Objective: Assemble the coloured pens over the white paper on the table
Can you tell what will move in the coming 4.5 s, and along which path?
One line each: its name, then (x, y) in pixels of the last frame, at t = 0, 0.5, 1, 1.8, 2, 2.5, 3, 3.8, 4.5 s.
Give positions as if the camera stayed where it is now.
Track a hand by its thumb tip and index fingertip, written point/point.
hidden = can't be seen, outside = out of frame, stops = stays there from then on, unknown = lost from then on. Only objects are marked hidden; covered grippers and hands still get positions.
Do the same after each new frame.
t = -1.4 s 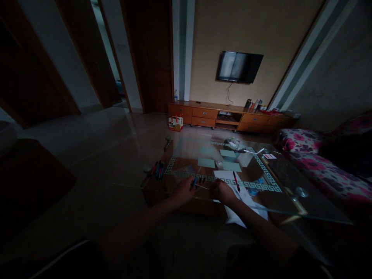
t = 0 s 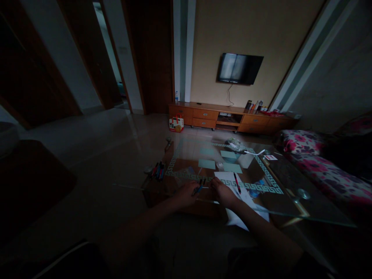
thin pen refill: (205, 188) (207, 185) (208, 184) (210, 178) (210, 178) (209, 181) (209, 183) (208, 185) (207, 185)
left hand: (199, 194)/(201, 191) (200, 193)/(201, 192) (202, 192)/(205, 189) (197, 185)/(199, 183) (196, 185)/(199, 183) (198, 188)/(201, 186) stops
right hand: (212, 187)/(210, 188) (211, 189)/(209, 187) (210, 185)/(210, 185) (216, 179)/(216, 180) (217, 178)/(217, 180) (215, 179)/(215, 181) (210, 183)/(210, 185) stops

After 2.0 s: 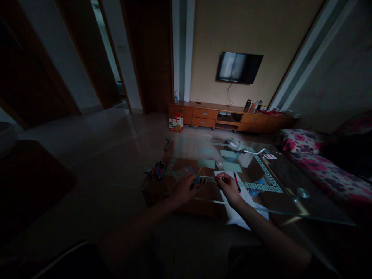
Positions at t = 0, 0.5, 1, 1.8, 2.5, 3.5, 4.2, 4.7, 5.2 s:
blue pen barrel: (194, 184) (195, 186) (200, 185) (200, 185) (199, 185) (202, 191) (200, 192) (195, 183) (194, 184)
thin pen refill: (210, 177) (209, 180) (209, 183) (207, 184) (207, 185) (204, 183) (202, 186) (196, 178) (196, 178)
left hand: (196, 185)/(199, 182) (197, 188)/(201, 186) (200, 187)/(205, 185) (198, 187)/(204, 184) (198, 187)/(203, 185) (202, 196)/(206, 191) (203, 195)/(206, 183) (197, 188)/(199, 179) (197, 188)/(199, 182)
right hand: (216, 178)/(217, 179) (215, 178)/(215, 181) (210, 183)/(209, 185) (208, 185)/(208, 187) (209, 185)/(208, 186) (205, 187)/(205, 188) (204, 190)/(202, 190) (212, 188)/(210, 181) (209, 184)/(207, 179)

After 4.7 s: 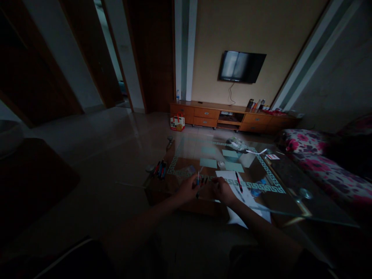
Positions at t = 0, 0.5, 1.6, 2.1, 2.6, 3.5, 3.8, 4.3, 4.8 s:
left hand: (199, 187)/(200, 178) (199, 187)/(201, 181) (199, 188)/(201, 181) (202, 191)/(204, 187) (202, 193)/(205, 189) (201, 192)/(205, 188) (201, 193)/(204, 189) (194, 184)/(195, 182) (195, 186)/(196, 182)
right hand: (214, 187)/(212, 181) (211, 183)/(209, 178) (211, 184)/(211, 183) (211, 176)/(212, 176) (209, 176)/(209, 175) (205, 180)/(207, 176) (204, 182)/(206, 177) (202, 189)/(201, 189) (202, 192)/(199, 181)

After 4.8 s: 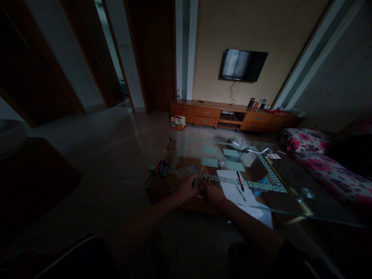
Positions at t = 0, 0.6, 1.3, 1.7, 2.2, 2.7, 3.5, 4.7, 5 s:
left hand: (196, 185)/(197, 181) (196, 185)/(197, 183) (196, 185)/(198, 182) (196, 185)/(198, 182) (195, 186)/(197, 183) (195, 186)/(198, 183) (197, 187)/(199, 185) (199, 190)/(203, 185) (201, 190)/(204, 186)
right hand: (204, 191)/(200, 180) (205, 190)/(201, 183) (205, 189)/(202, 186) (205, 189)/(203, 187) (205, 186)/(204, 187) (215, 175)/(213, 178) (214, 172)/(213, 173) (208, 176)/(207, 178) (207, 178)/(207, 180)

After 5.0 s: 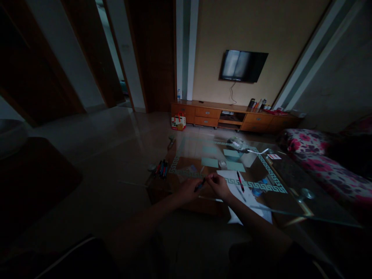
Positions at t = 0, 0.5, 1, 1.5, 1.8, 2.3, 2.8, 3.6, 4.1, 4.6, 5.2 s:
left hand: (201, 191)/(204, 186) (199, 186)/(204, 184) (202, 185)/(203, 183) (202, 186)/(201, 184) (200, 186)/(200, 184) (200, 187)/(200, 185) (201, 187)/(202, 186) (200, 187)/(200, 187) (197, 184)/(198, 184) stops
right hand: (207, 178)/(207, 180) (206, 180)/(209, 187) (207, 179)/(207, 185) (207, 180)/(207, 187) (205, 184)/(205, 183) (205, 183)/(205, 185) (205, 183)/(205, 187) (204, 183)/(205, 188) (210, 177)/(207, 173) unknown

